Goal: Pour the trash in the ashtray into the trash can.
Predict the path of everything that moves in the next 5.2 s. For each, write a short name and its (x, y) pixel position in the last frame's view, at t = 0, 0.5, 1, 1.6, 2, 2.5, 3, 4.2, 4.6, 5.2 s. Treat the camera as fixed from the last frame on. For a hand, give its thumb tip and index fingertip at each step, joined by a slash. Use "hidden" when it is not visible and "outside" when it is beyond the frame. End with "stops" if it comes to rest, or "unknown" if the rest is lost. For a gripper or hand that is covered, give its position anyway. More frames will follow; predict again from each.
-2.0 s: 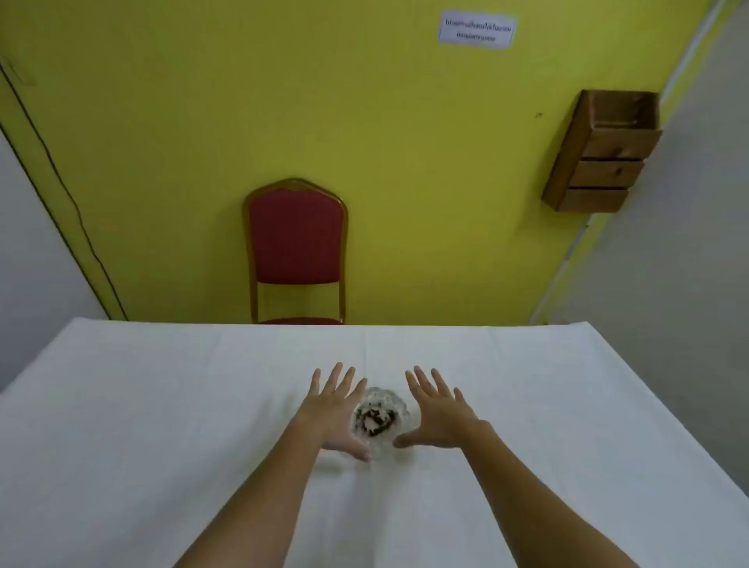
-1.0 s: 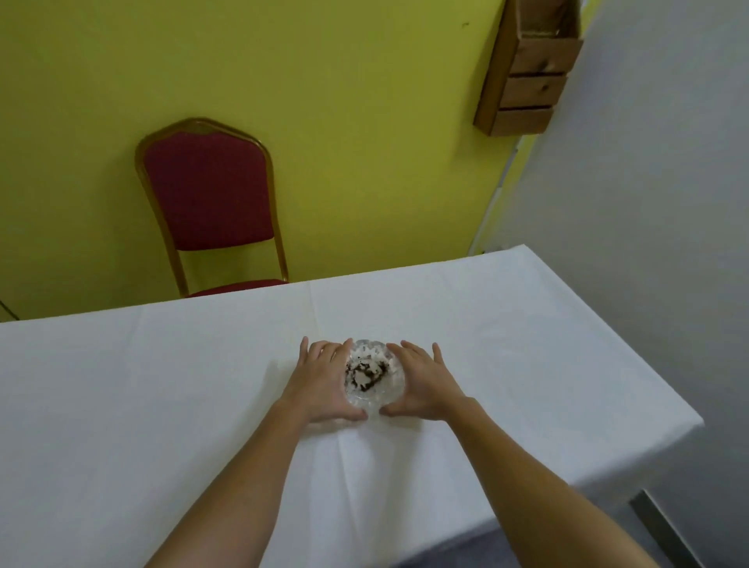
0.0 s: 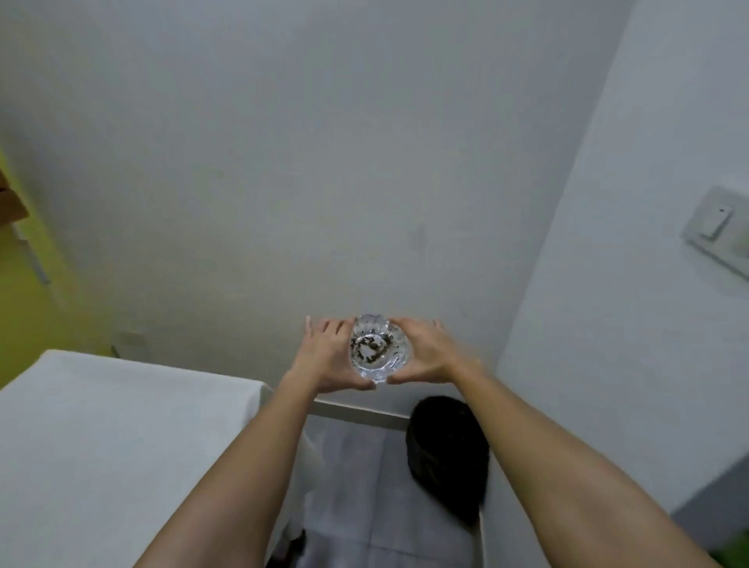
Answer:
clear glass ashtray: (378, 348) (436, 330) (451, 331) (445, 399) (442, 425) (445, 429) (448, 433) (448, 454) (450, 452) (454, 450)
left hand: (377, 384)/(353, 315) (427, 357)/(425, 303) (442, 353)/(444, 307) (439, 417)/(440, 377) (437, 441)/(439, 402) (441, 447)/(440, 406) (442, 449)/(439, 407) (434, 460)/(417, 422) stops
right hand: (385, 377)/(389, 317) (431, 349)/(447, 309) (448, 354)/(468, 319) (444, 416)/(457, 387) (436, 440)/(456, 414) (453, 429)/(451, 424) (456, 432)/(451, 432) (459, 454)/(455, 449) stops

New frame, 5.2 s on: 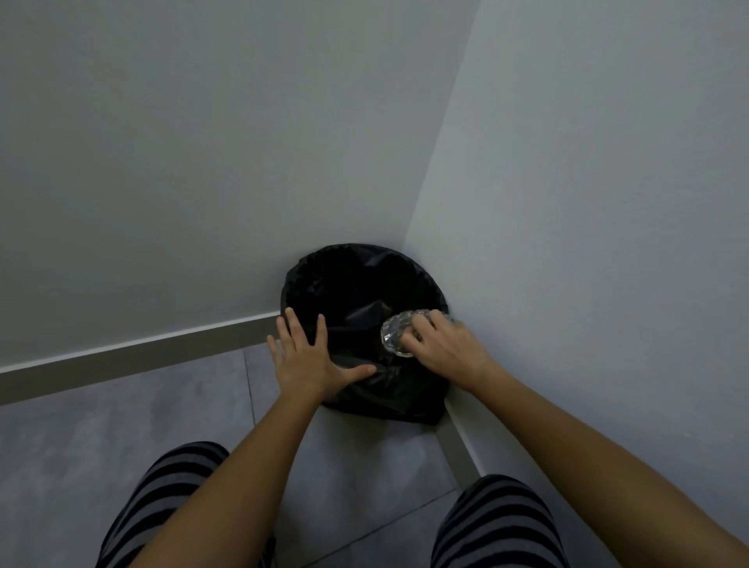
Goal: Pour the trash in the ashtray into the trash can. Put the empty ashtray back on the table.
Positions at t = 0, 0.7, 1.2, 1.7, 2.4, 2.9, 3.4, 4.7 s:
clear glass ashtray: (407, 333) (419, 339) (400, 338) (401, 315) (446, 19) hidden hidden hidden
left hand: (373, 366)/(318, 309) (376, 366)/(316, 310) (378, 366)/(316, 311) (378, 365)/(323, 301) (485, 89)/outside unknown
right hand: (418, 335)/(416, 333) (424, 343)/(419, 339) (411, 333)/(410, 332) (424, 313)/(418, 306) outside unknown

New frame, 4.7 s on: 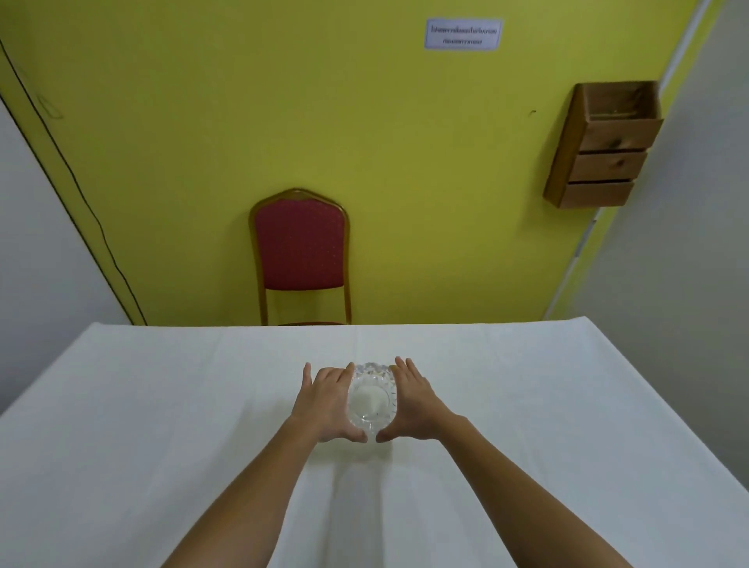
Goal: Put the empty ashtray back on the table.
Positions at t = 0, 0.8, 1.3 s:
clear glass ashtray: (371, 398) (359, 416) (360, 417)
left hand: (370, 434)/(350, 358) (357, 450)/(339, 379) (360, 452)/(339, 381)
right hand: (368, 443)/(388, 365) (359, 452)/(380, 381) (362, 458)/(383, 383)

